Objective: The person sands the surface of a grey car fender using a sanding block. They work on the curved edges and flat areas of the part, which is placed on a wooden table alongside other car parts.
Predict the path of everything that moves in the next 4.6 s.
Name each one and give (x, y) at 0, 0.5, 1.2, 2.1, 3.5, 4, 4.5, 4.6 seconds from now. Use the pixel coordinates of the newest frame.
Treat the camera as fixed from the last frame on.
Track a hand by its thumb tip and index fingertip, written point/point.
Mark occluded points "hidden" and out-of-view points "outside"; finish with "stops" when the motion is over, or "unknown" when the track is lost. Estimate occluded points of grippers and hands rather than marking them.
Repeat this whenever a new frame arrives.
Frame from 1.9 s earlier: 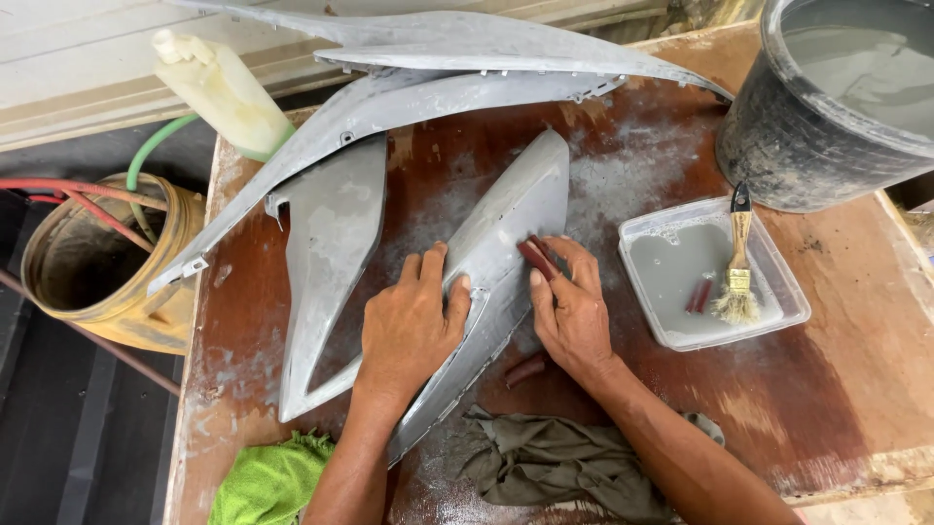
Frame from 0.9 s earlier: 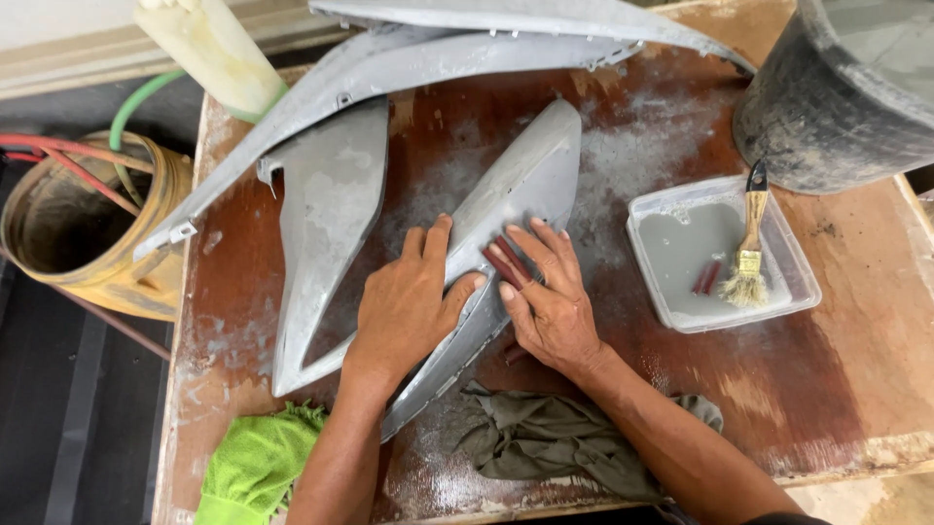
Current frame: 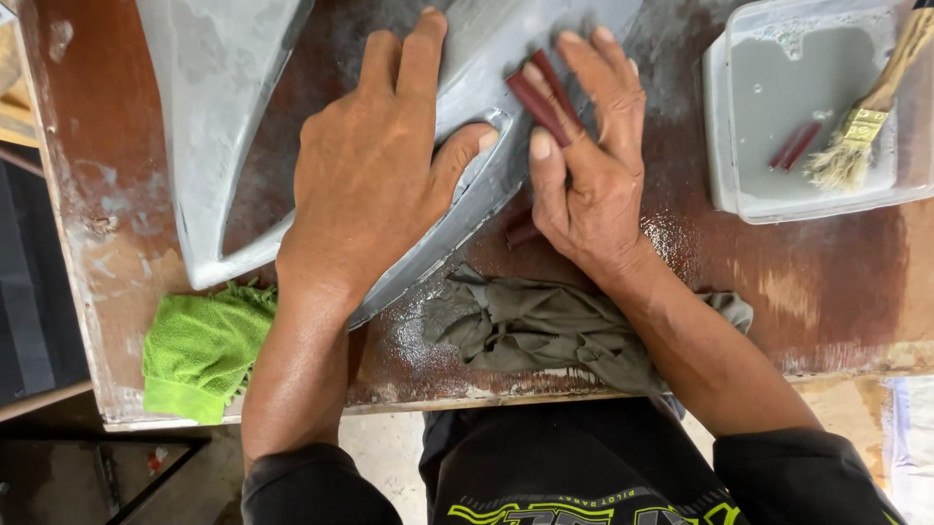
dark red rolled sandpaper: (543, 98) (556, 90) (524, 92) (565, 101) (523, 150) (513, 153) (508, 158) (506, 159)
left hand: (488, 122)/(421, 18) (487, 126)/(423, 21) (486, 129)/(420, 21) (489, 133)/(421, 27) (446, 153)/(437, 30) (449, 149)/(437, 33) stops
right hand: (533, 129)/(517, 82) (544, 125)/(533, 69) (523, 121)/(495, 84) (550, 129)/(540, 82) (509, 172)/(500, 134) (508, 175)/(495, 139) (506, 189)/(490, 152) (506, 186)/(492, 151)

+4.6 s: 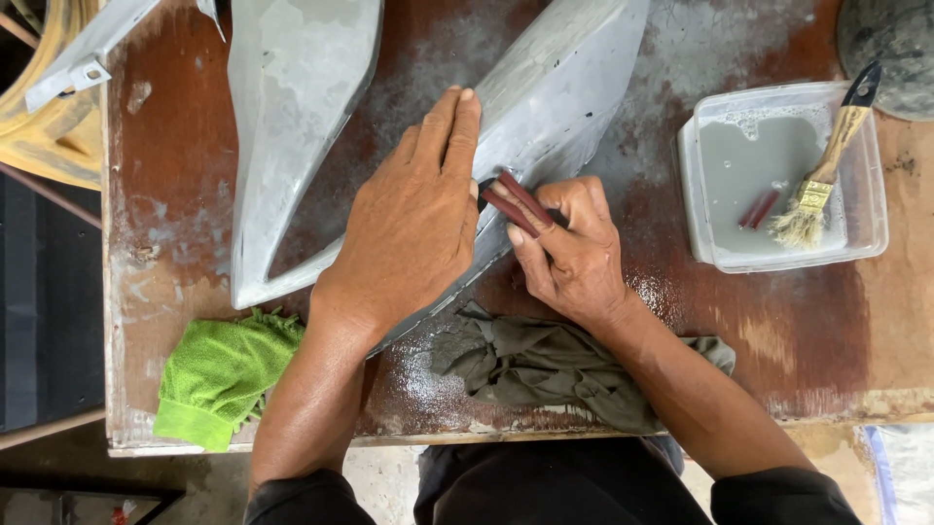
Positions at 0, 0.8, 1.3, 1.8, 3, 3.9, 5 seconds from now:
dark red rolled sandpaper: (515, 201) (515, 193) (518, 204) (525, 197) (520, 210) (534, 185) (576, 141)
left hand: (467, 188)/(463, 98) (466, 188)/(464, 96) (464, 187)/(463, 99) (467, 186)/(464, 98) (461, 186)/(462, 97) (467, 181)/(466, 94) (482, 172)/(462, 94)
right hand: (514, 224)/(503, 194) (511, 219)/(502, 186) (513, 229)/(507, 207) (520, 221)/(510, 185) (521, 234)/(506, 202) (528, 209)/(519, 179) (566, 165)/(560, 132)

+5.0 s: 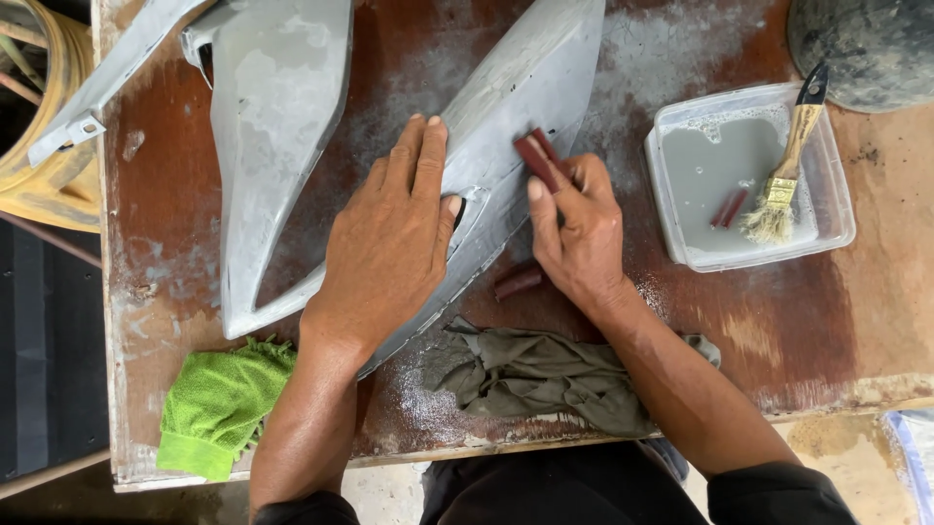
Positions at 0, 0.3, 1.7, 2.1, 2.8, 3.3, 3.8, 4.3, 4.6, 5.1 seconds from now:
dark red rolled sandpaper: (541, 160) (511, 188) (495, 183) (495, 192) (517, 177) (507, 192) (514, 185) (536, 158) (509, 180) (528, 159)
right hand: (533, 183)/(527, 153) (507, 210)/(502, 191) (490, 211)/(483, 182) (490, 221)/(482, 189) (509, 203)/(504, 169) (504, 219)/(492, 188) (516, 206)/(509, 185) (532, 180)/(529, 167) (509, 205)/(499, 182) (524, 182)/(518, 164)

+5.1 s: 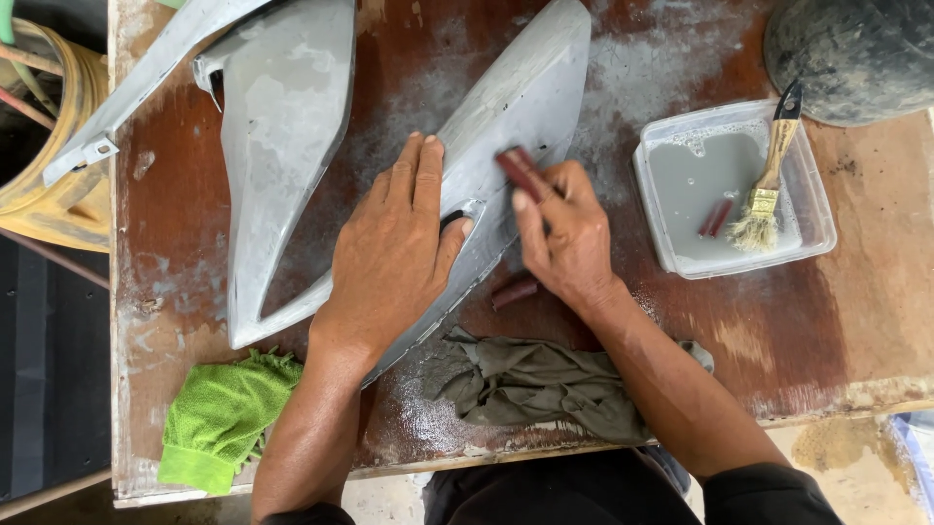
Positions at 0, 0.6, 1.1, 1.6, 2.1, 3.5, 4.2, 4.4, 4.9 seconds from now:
dark red rolled sandpaper: (522, 172) (516, 168) (510, 181) (511, 189) (528, 181) (645, 139) (700, 175) (706, 171) (736, 152)
left hand: (464, 219)/(426, 145) (465, 218)/(427, 144) (464, 220)/(425, 145) (463, 219)/(424, 143) (462, 220)/(423, 144) (564, 242)/(555, 162) (702, 243)/(677, 213) (701, 243)/(678, 207) (690, 236)/(683, 198)
right hand: (519, 193)/(514, 177) (510, 195)/(503, 159) (503, 205)/(497, 189) (508, 217)/(499, 190) (526, 195)/(523, 193) (634, 156)/(618, 130) (710, 193)/(701, 175) (712, 190)/(702, 172) (732, 173)/(728, 147)

